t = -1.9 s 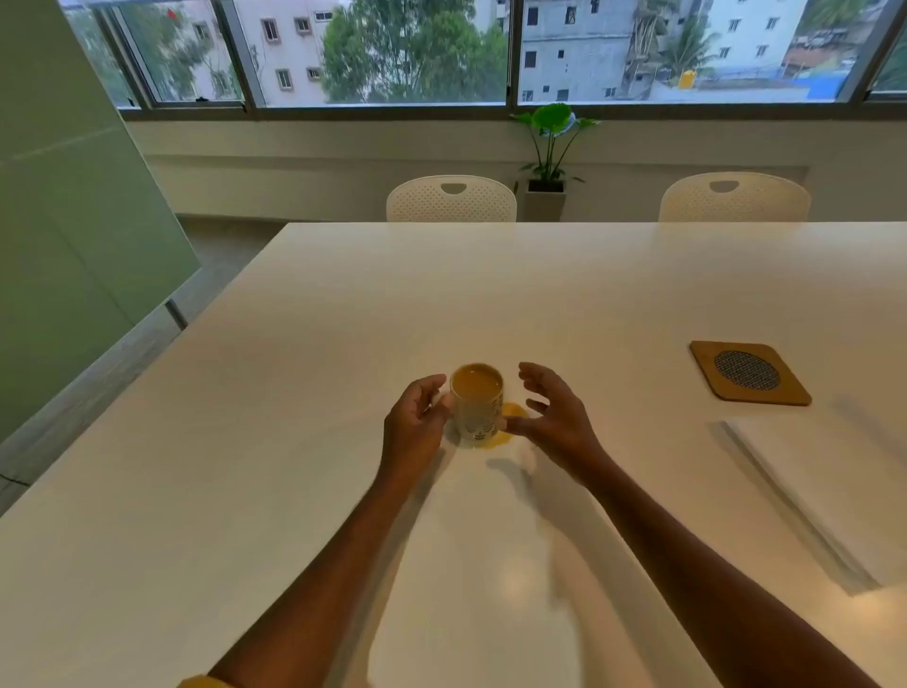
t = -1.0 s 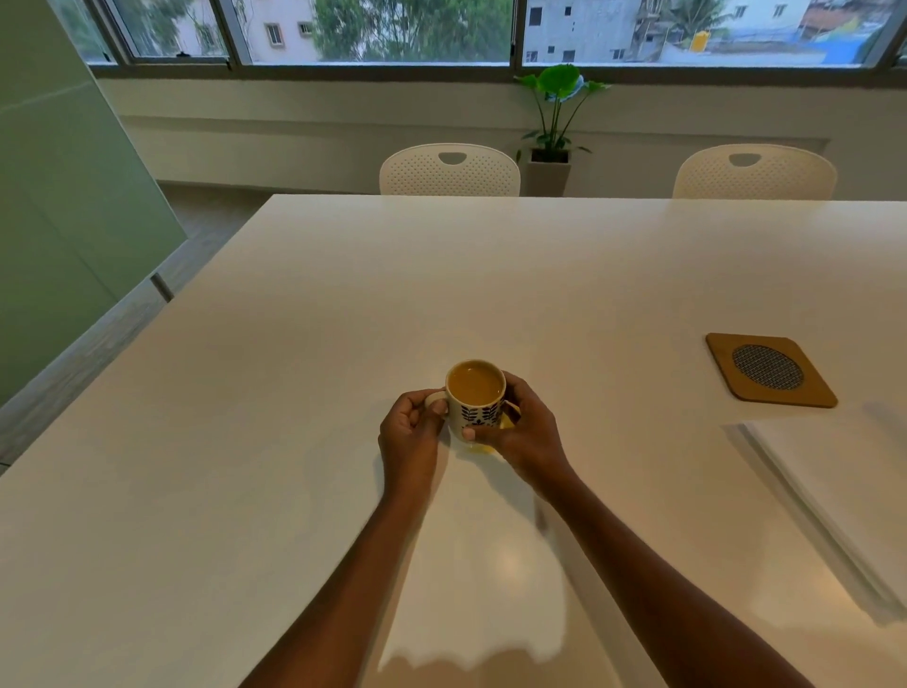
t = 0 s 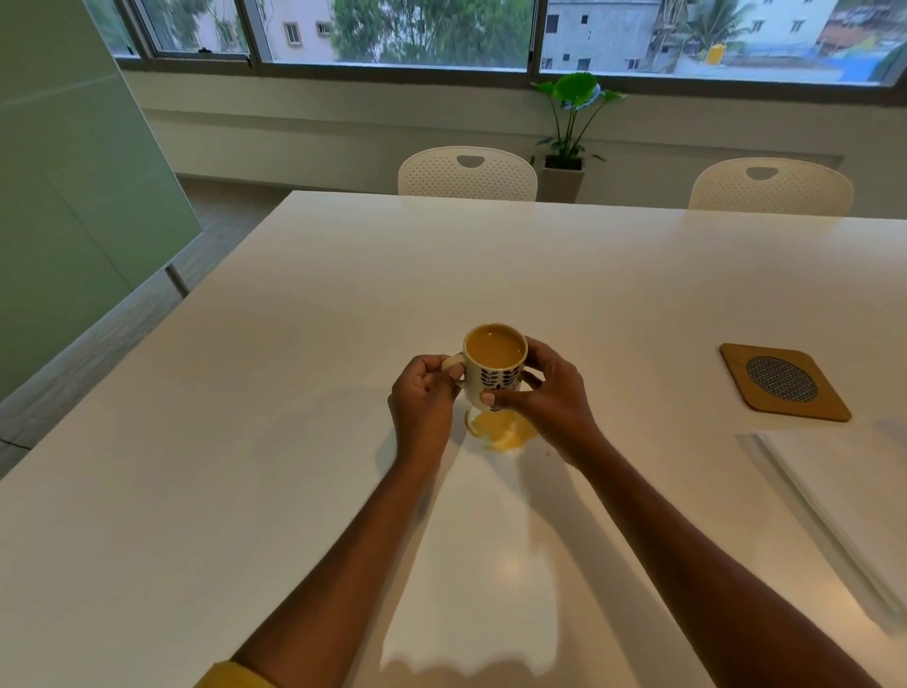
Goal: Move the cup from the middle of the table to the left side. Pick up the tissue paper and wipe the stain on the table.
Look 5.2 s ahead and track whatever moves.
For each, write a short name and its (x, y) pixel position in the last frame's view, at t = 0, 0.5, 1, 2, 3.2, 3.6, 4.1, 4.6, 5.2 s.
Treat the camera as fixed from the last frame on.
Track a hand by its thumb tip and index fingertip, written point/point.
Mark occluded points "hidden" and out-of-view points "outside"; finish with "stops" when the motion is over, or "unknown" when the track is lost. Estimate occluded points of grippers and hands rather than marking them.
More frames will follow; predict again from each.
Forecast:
white mug with black leaf pattern: (495, 366) (459, 357) (356, 367) (187, 408) (174, 428) (173, 431) (173, 431) (173, 431) hidden
left hand: (455, 367)/(454, 366) (418, 361)/(417, 358) (312, 375)/(310, 376) (136, 429)/(135, 430) (128, 452)/(127, 452) (121, 478)/(108, 479) (312, 472)/(317, 469) (530, 540)/(528, 518) (740, 583)/(731, 531)
right hand: (484, 402)/(506, 342) (450, 392)/(469, 332) (347, 403)/(365, 339) (176, 442)/(192, 379) (165, 461)/(182, 399) (204, 398)/(223, 370) (342, 417)/(349, 387) (536, 535)/(537, 514) (756, 553)/(760, 521)

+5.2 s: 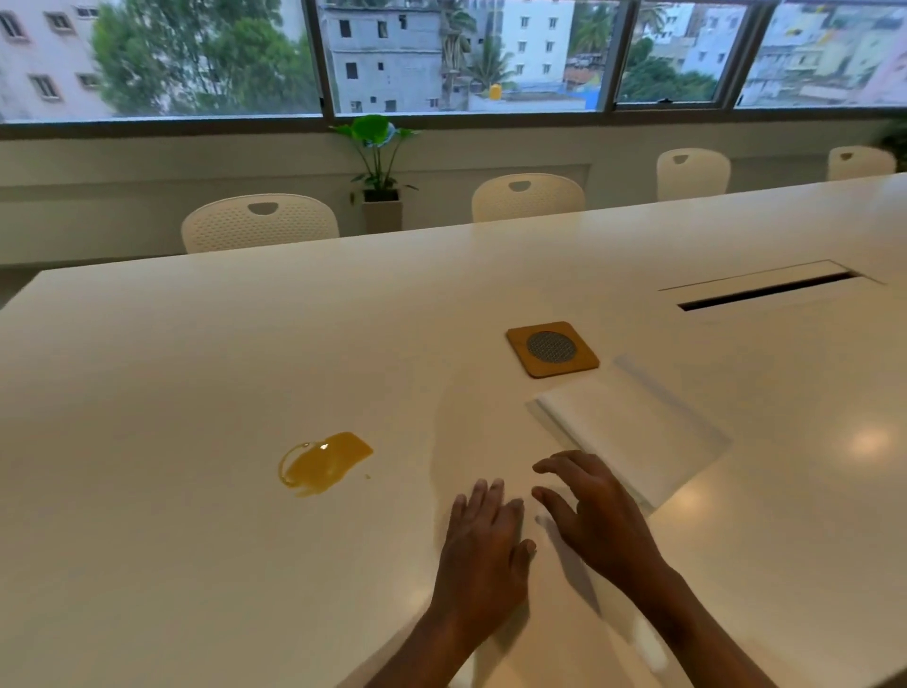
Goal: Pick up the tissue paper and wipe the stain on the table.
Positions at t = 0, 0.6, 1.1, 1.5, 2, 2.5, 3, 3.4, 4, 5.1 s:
white tissue sheet: (632, 428) (632, 428) (632, 428) (632, 428) (632, 417) (636, 420) (621, 430) (586, 432) (425, 523) (335, 559)
left hand: (532, 528)/(523, 486) (613, 495)/(560, 427) (611, 492)/(569, 429) (607, 489)/(567, 429) (603, 489)/(567, 429) (604, 487)/(567, 428) (610, 486)/(567, 428) (547, 430)/(539, 424) (420, 519)/(416, 509) (301, 568)/(295, 545)
right hand: (537, 497)/(534, 471) (598, 452)/(597, 428) (592, 455)/(598, 433) (592, 455)/(598, 432) (584, 453)/(594, 434) (593, 447)/(600, 451) (631, 412)/(634, 417) (609, 401)/(600, 414) (456, 490)/(453, 499) (340, 548)/(354, 518)

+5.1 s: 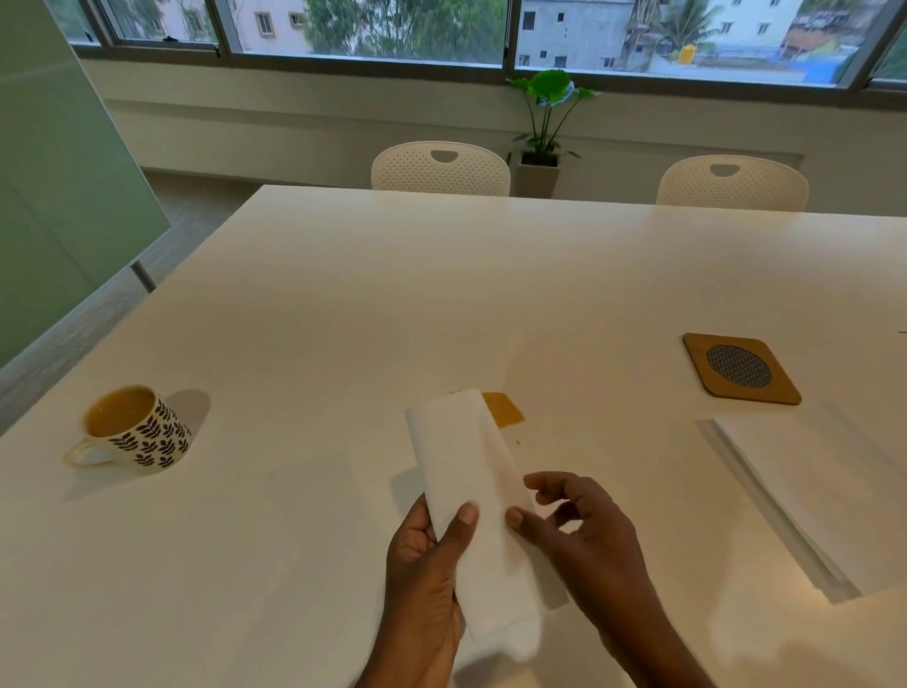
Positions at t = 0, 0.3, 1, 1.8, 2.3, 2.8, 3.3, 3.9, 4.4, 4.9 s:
white tissue sheet: (478, 508) (486, 510) (510, 458) (503, 473) (513, 513) (523, 457) (603, 375) (542, 396) (512, 392) (511, 391)
left hand: (476, 512)/(463, 486) (459, 502)/(460, 489) (490, 463)/(502, 465) (409, 466)/(430, 465) (489, 459)/(498, 468) (481, 437)/(498, 444) (439, 474)/(450, 474) (435, 482)/(448, 473) (433, 486)/(445, 479) (428, 485)/(442, 477)
right hand: (509, 505)/(525, 482) (508, 491)/(504, 481) (495, 471)/(492, 441) (578, 417)/(562, 418) (565, 389)/(552, 409) (536, 442)/(527, 416) (613, 391)/(612, 344) (512, 411)/(504, 381) (488, 407)/(476, 381) (488, 407)/(475, 381)

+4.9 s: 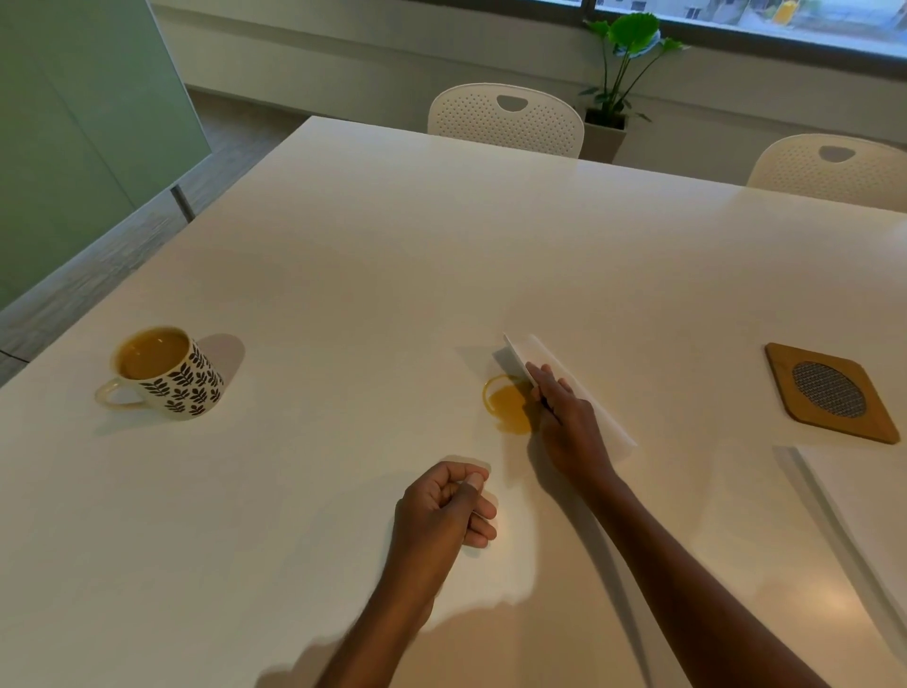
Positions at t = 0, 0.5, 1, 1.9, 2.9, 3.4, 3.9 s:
white tissue sheet: (570, 386) (540, 387) (507, 396) (470, 433) (471, 472) (476, 475) (477, 495)
left hand: (471, 478)/(487, 472) (464, 478)/(481, 473) (452, 477)/(469, 473) (380, 450)/(409, 449) (418, 428)/(425, 417) (408, 423)/(427, 414) (421, 465)/(450, 473)
right hand: (541, 399)/(529, 367) (513, 403)/(497, 371) (478, 407)/(462, 378) (496, 410)/(460, 400) (514, 460)/(499, 453) (503, 473)/(493, 456) (526, 477)/(502, 464)

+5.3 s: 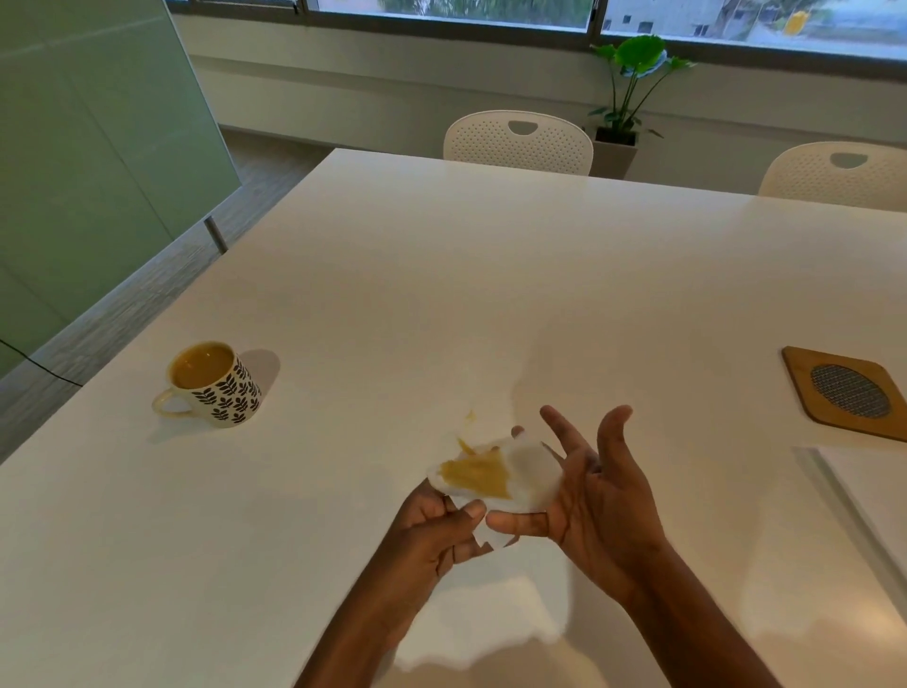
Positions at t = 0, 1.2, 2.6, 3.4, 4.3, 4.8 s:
white tissue sheet: (493, 479) (480, 474) (481, 502) (480, 491) (478, 462) (470, 440)
left hand: (490, 491)/(488, 461) (482, 502)/(492, 486) (433, 502)/(444, 490) (434, 487)/(458, 483) (462, 447)/(453, 445) (469, 429)/(448, 427)
right hand: (600, 406)/(534, 404) (569, 428)/(544, 353) (521, 487)/(506, 480) (501, 488)/(498, 461) (489, 463)/(488, 452) (473, 442)/(475, 433)

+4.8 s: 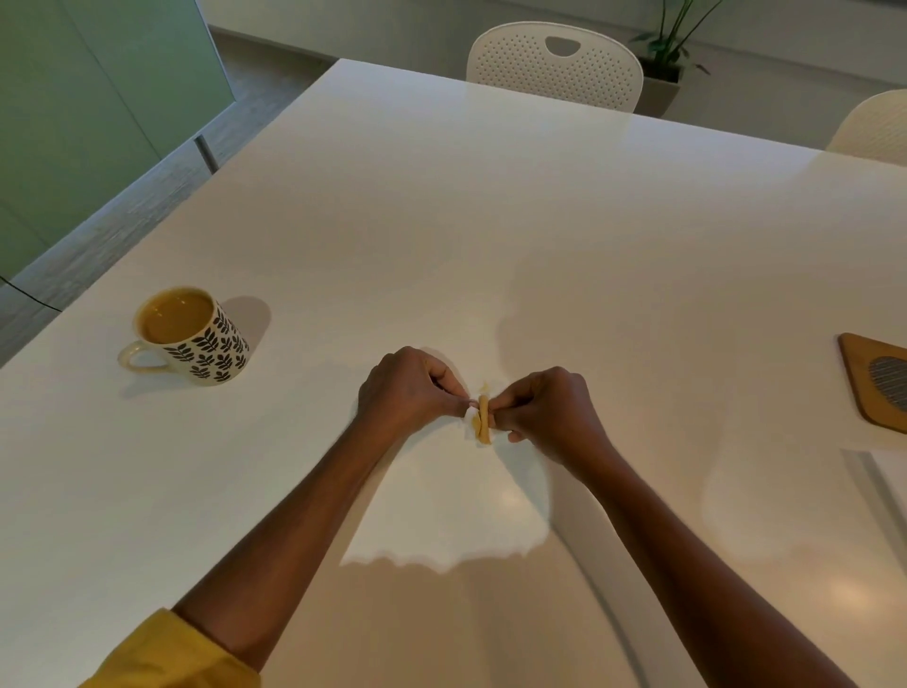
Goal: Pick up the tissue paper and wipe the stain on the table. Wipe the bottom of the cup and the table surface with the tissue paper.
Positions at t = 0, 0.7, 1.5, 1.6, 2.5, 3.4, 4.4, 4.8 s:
white mug with black leaf pattern: (193, 335) (193, 335) (193, 335) (193, 335) (193, 335) (193, 335) (188, 336) (172, 333)
white tissue sheet: (483, 418) (480, 369) (488, 455) (487, 488) (428, 535) (274, 386) (276, 327) (267, 322)
left hand: (483, 406)/(459, 402) (476, 360)/(457, 356) (484, 447)/(471, 433) (485, 481)/(472, 468) (364, 518)/(384, 542) (119, 344)/(134, 354) (118, 337)/(143, 359) (105, 343)/(121, 357)
right hand: (487, 422)/(490, 413) (497, 370)/(485, 363) (499, 455)/(492, 450) (495, 492)/(493, 479) (429, 543)/(408, 521) (279, 401)/(295, 390) (278, 344)/(291, 343) (271, 346)/(281, 344)

